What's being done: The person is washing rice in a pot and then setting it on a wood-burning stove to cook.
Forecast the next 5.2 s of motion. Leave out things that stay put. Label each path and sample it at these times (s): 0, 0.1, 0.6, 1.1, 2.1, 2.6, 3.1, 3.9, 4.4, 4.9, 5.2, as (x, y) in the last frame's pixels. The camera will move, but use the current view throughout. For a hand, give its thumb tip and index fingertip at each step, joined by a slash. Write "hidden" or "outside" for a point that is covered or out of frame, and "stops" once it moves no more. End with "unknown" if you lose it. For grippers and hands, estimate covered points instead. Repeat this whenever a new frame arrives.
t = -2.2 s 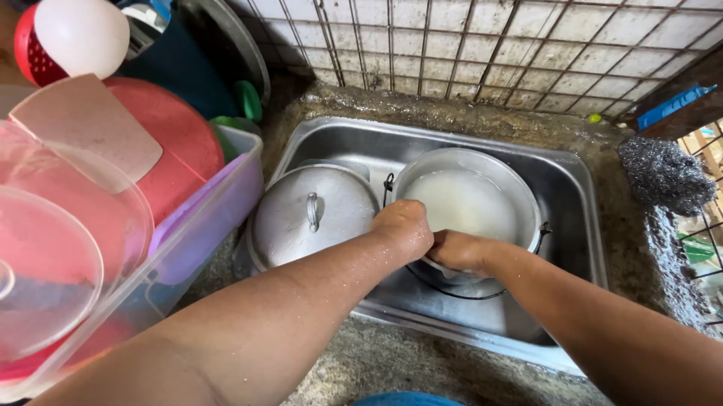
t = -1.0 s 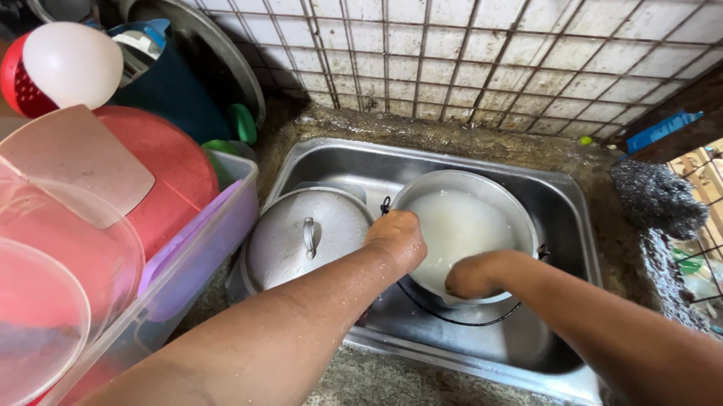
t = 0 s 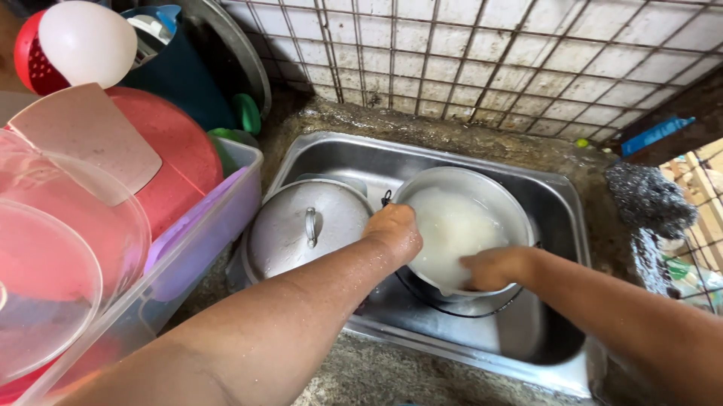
right hand: (463, 288)/(460, 263) (443, 285)/(445, 271) (439, 230)/(434, 232) (415, 261)/(424, 242) (422, 249)/(417, 218) (422, 249)/(419, 227) (470, 206)/(444, 212) (452, 221)/(438, 224) (416, 241)/(430, 202) (422, 251)/(421, 219) (441, 262)/(439, 258)

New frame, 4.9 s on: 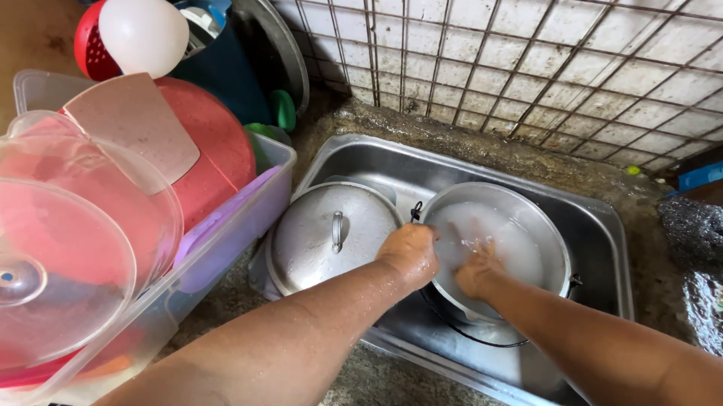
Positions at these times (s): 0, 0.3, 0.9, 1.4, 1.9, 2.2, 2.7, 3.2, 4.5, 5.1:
left hand: (427, 255)/(439, 237) (422, 255)/(436, 237) (435, 249)/(442, 236) (471, 208)/(477, 213) (457, 211)/(476, 214) (454, 214)/(472, 214) (463, 193)/(475, 198) (450, 205)/(466, 204) (450, 113)/(466, 110) (444, 184)/(444, 179)
right hand: (448, 269)/(449, 235) (465, 281)/(463, 276) (483, 230)/(477, 229) (529, 229)/(505, 217) (518, 235)/(507, 225) (518, 234)/(500, 216) (531, 210)/(509, 205) (511, 224)/(495, 213) (468, 109)/(461, 109) (466, 258)/(481, 249)

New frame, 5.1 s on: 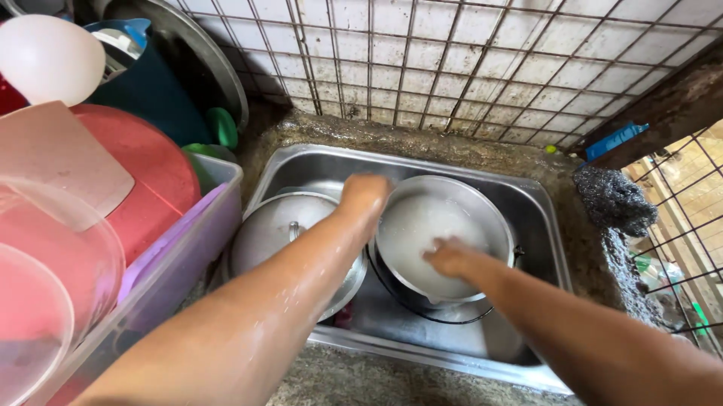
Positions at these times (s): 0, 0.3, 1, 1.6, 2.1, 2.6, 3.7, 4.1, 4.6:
round metal pot lid: (296, 250) (300, 255) (301, 254) (291, 276) (337, 186) (313, 148) (302, 150) (294, 142) (295, 137)
left hand: (388, 184)/(388, 180) (333, 208)/(329, 186) (297, 231)/(295, 213) (315, 226)/(318, 223) (344, 180)/(326, 145) (330, 164)/(321, 127) (311, 151)/(281, 125) (307, 150)/(276, 121) (315, 148)/(289, 117)
right hand: (420, 250)/(433, 240) (397, 267)/(396, 267) (447, 226)/(443, 229) (468, 226)/(462, 230) (470, 224)/(461, 226) (422, 141)/(399, 143) (355, 160)/(362, 157) (374, 148)/(369, 156) (416, 183)/(405, 181)

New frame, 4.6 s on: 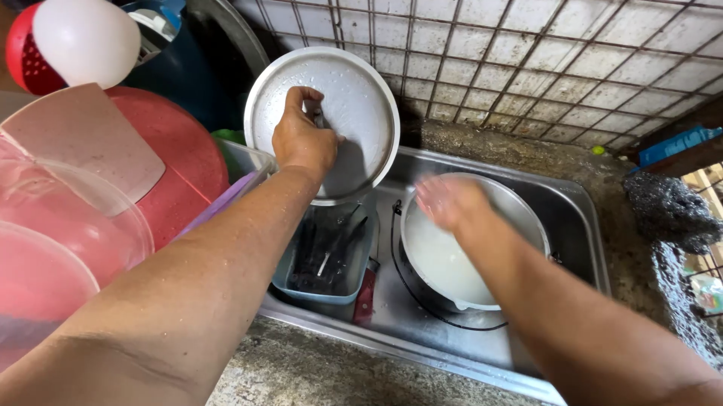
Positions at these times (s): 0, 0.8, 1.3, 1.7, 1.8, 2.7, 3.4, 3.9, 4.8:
round metal pot lid: (322, 125) (308, 123) (315, 124) (314, 111) (317, 110) (328, 109) (341, 86) (361, 150) (367, 203)
left hand: (343, 138)/(317, 104) (328, 132)/(302, 103) (331, 132)/(304, 100) (327, 119)/(299, 87) (328, 118)/(299, 85) (321, 107)/(286, 86) (328, 80)/(291, 68) (355, 149)/(322, 125) (358, 192)/(331, 165)
right hand: (445, 179)/(433, 176) (388, 180)/(389, 163) (379, 172)/(382, 150) (385, 153)/(387, 154) (394, 126)/(384, 143) (377, 203)/(378, 193) (382, 225)/(391, 223) (430, 253)/(449, 236) outside

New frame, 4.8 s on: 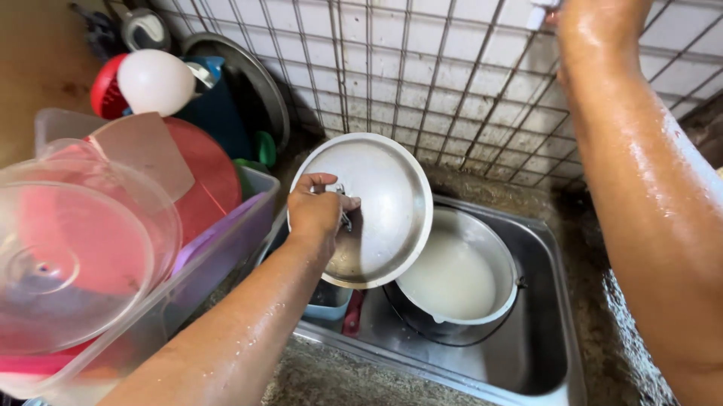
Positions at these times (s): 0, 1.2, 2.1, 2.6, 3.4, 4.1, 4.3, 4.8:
metal cooking pot with wire handle: (454, 268) (454, 268) (454, 268) (456, 263) (449, 273) (457, 264) (466, 261) (360, 359)
round metal pot lid: (361, 210) (358, 209) (360, 211) (393, 297) (453, 255) (455, 250) (462, 252) outside
left hand: (355, 200)/(335, 179) (361, 205)/(344, 184) (356, 206)/(337, 185) (403, 267)/(412, 257) (469, 234)/(473, 234) (481, 206)/(484, 202) (491, 191)/(482, 196) (210, 216)/(217, 186)
right hand: outside (549, 53)/(577, 8) (451, 315)/(444, 311) (471, 189)/(476, 195) (479, 190)/(481, 196) (462, 189)/(472, 194) (479, 177)/(480, 178) unknown

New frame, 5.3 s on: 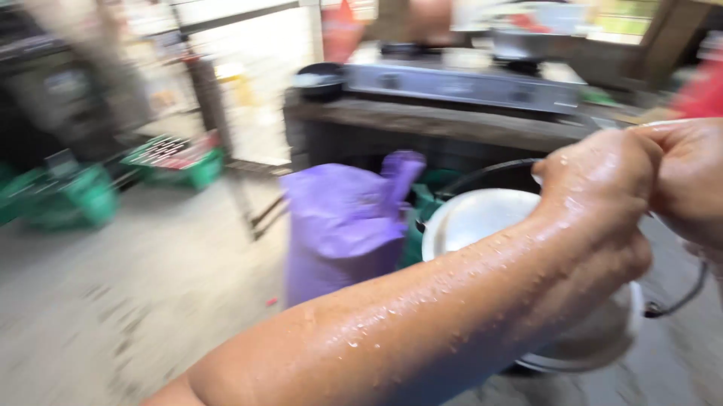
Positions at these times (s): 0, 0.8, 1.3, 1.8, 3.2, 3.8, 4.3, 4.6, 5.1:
metal cooking pot with wire handle: (531, 295) (75, 254) (69, 165) (138, 101) (274, 41) (303, 37) (330, 23) (363, 14) (392, 16)
round metal pot lid: (531, 276) (80, 240) (78, 158) (145, 99) (278, 37) (307, 34) (334, 18) (367, 9) (399, 11)
left hand: (625, 100)/(607, 107) (5, 127)/(14, 131) (55, 71)/(57, 77) (126, 36)/(131, 45) outside outside outside outside outside
right hand: (588, 156)/(589, 153) outside (36, 78)/(39, 87) (118, 41)/(119, 47) outside/(278, 2) outside outside outside outside

